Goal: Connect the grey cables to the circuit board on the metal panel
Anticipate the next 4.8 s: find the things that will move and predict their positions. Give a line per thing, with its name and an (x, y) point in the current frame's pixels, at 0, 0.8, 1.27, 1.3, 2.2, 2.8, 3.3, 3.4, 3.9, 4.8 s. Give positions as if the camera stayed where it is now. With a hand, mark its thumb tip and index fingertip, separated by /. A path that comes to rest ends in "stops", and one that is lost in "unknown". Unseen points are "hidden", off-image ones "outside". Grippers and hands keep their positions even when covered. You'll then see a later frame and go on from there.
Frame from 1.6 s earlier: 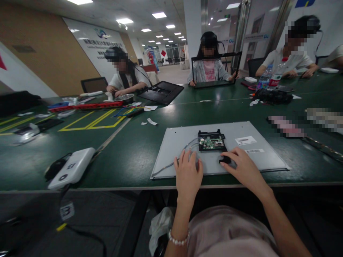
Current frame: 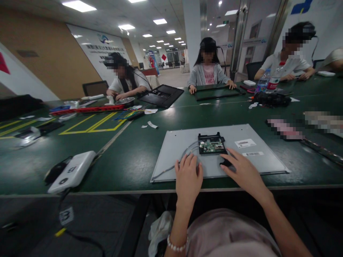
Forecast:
left hand: (199, 165)/(199, 158) (199, 165)/(200, 158) (196, 162)/(199, 155) (196, 160)/(198, 154) (157, 127)/(154, 126) (152, 128)/(149, 124) (152, 129)/(151, 127) (153, 130)/(152, 129) (149, 128)/(150, 128) (202, 137)/(206, 137)

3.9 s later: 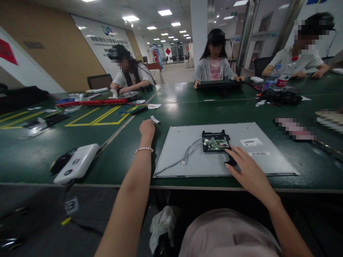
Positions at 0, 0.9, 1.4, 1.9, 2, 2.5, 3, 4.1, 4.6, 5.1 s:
long white tape strip: (155, 120) (155, 120) (155, 120) (155, 120) (155, 120) (153, 120) hidden (188, 146) (196, 155) (196, 154)
left hand: (151, 123)/(153, 123) (206, 134)/(210, 134) (206, 133)/(210, 131) (169, 124)/(167, 117) (167, 125)/(165, 120) (167, 125)/(163, 124) (164, 115)/(169, 111) (197, 158)/(206, 148) (191, 154)/(195, 150) (193, 156)/(194, 151)

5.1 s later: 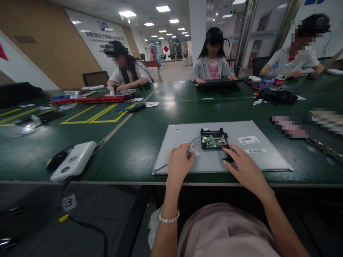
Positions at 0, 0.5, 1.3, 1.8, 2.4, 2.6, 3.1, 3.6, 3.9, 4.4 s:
grey metal panel: (218, 146) (218, 146) (217, 146) (216, 146) (207, 147) (201, 147) (188, 145) (183, 143) (178, 143) (173, 142)
long white tape strip: (193, 151) (193, 151) (138, 140) stops
left hand: (191, 153)/(192, 149) (195, 154)/(192, 148) (186, 147)/(183, 136) (184, 147)/(182, 136) (183, 146)/(183, 137) (184, 147)/(183, 138) (186, 148)/(187, 140) stops
right hand: (226, 162)/(223, 150) (226, 162)/(224, 150) (265, 152)/(270, 140) (266, 156)/(269, 146) (253, 163)/(253, 152) (244, 168)/(245, 155) (227, 170)/(226, 157) (220, 167)/(218, 155) (214, 168)/(212, 155) (207, 167)/(205, 154)

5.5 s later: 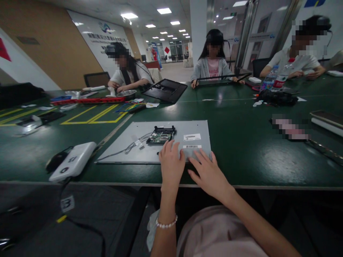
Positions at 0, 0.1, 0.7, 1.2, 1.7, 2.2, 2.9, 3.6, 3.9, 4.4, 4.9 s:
grey metal panel: (165, 142) (165, 142) (165, 142) (165, 142) (165, 142) (165, 142) (166, 142) (174, 144) (174, 142) (172, 141) (176, 144)
circuit board in black bracket: (161, 136) (161, 136) (157, 129) (155, 128) (160, 128) stops
long white tape strip: (139, 144) (139, 144) (139, 144) (139, 144) (142, 118) (144, 108) (158, 120) stops
left hand: (179, 151)/(180, 145) (171, 152)/(171, 144) (166, 139)/(166, 137) (162, 138)/(160, 136) (139, 142)/(141, 143) (150, 119)/(152, 117) (140, 122)/(141, 119) (144, 129)/(140, 128) (145, 129)/(141, 126) (139, 129)/(135, 128) (138, 130)/(135, 130)
right hand: (191, 171)/(189, 159) (190, 171)/(189, 160) (191, 171)/(189, 160) (191, 172)/(189, 160) (191, 172)/(189, 160) (190, 172)/(188, 161) (193, 169)/(190, 158) (207, 168)/(202, 159) (207, 167)/(201, 159) (207, 167)/(201, 154) (214, 162)/(211, 146)

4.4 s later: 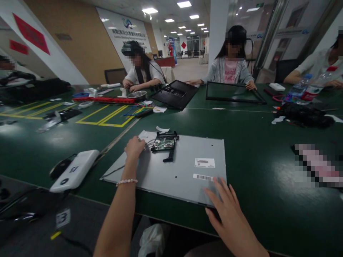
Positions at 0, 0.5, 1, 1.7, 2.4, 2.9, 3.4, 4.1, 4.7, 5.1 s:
grey metal panel: (175, 164) (178, 169) (190, 174) (191, 173) (190, 173) (203, 178) (213, 183) stops
left hand: (144, 140)/(140, 138) (142, 142)/(140, 141) (152, 146)/(150, 144) (140, 162)/(137, 156) (142, 165)/(142, 158) (152, 169)/(150, 161) (165, 178)/(160, 169) (166, 179)/(162, 172) stops
right hand: (211, 209)/(204, 190) (219, 205)/(218, 183) (245, 213)/(247, 191) (250, 218)/(247, 198) (251, 218)/(246, 199) (270, 220)/(266, 201) (283, 222)/(282, 205) (285, 223)/(283, 207) (284, 211)/(286, 192) (232, 185)/(226, 151)

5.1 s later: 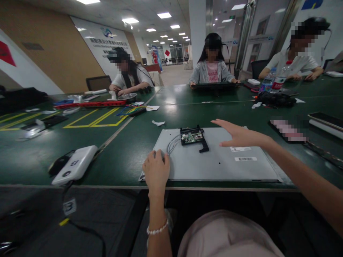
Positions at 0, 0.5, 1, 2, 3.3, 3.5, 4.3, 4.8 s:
circuit board in black bracket: (192, 136) (192, 137) (197, 138) (208, 147) stops
long white tape strip: (158, 123) (158, 123) (158, 123) (158, 123) (163, 122) (163, 121) (198, 122) (223, 128)
left hand: (166, 155)/(162, 153) (166, 156)/(163, 153) (166, 156)/(163, 153) (170, 158)/(170, 156) (159, 125)/(161, 125) (159, 125)/(161, 125) (193, 124)/(196, 124) (216, 132)/(221, 131)
right hand: (220, 146)/(213, 121) (198, 145)/(192, 122) (203, 145)/(197, 120) (215, 154)/(210, 128) (215, 154)/(211, 131) (215, 154)/(211, 130) (216, 146)/(214, 127) (225, 131)/(224, 130)

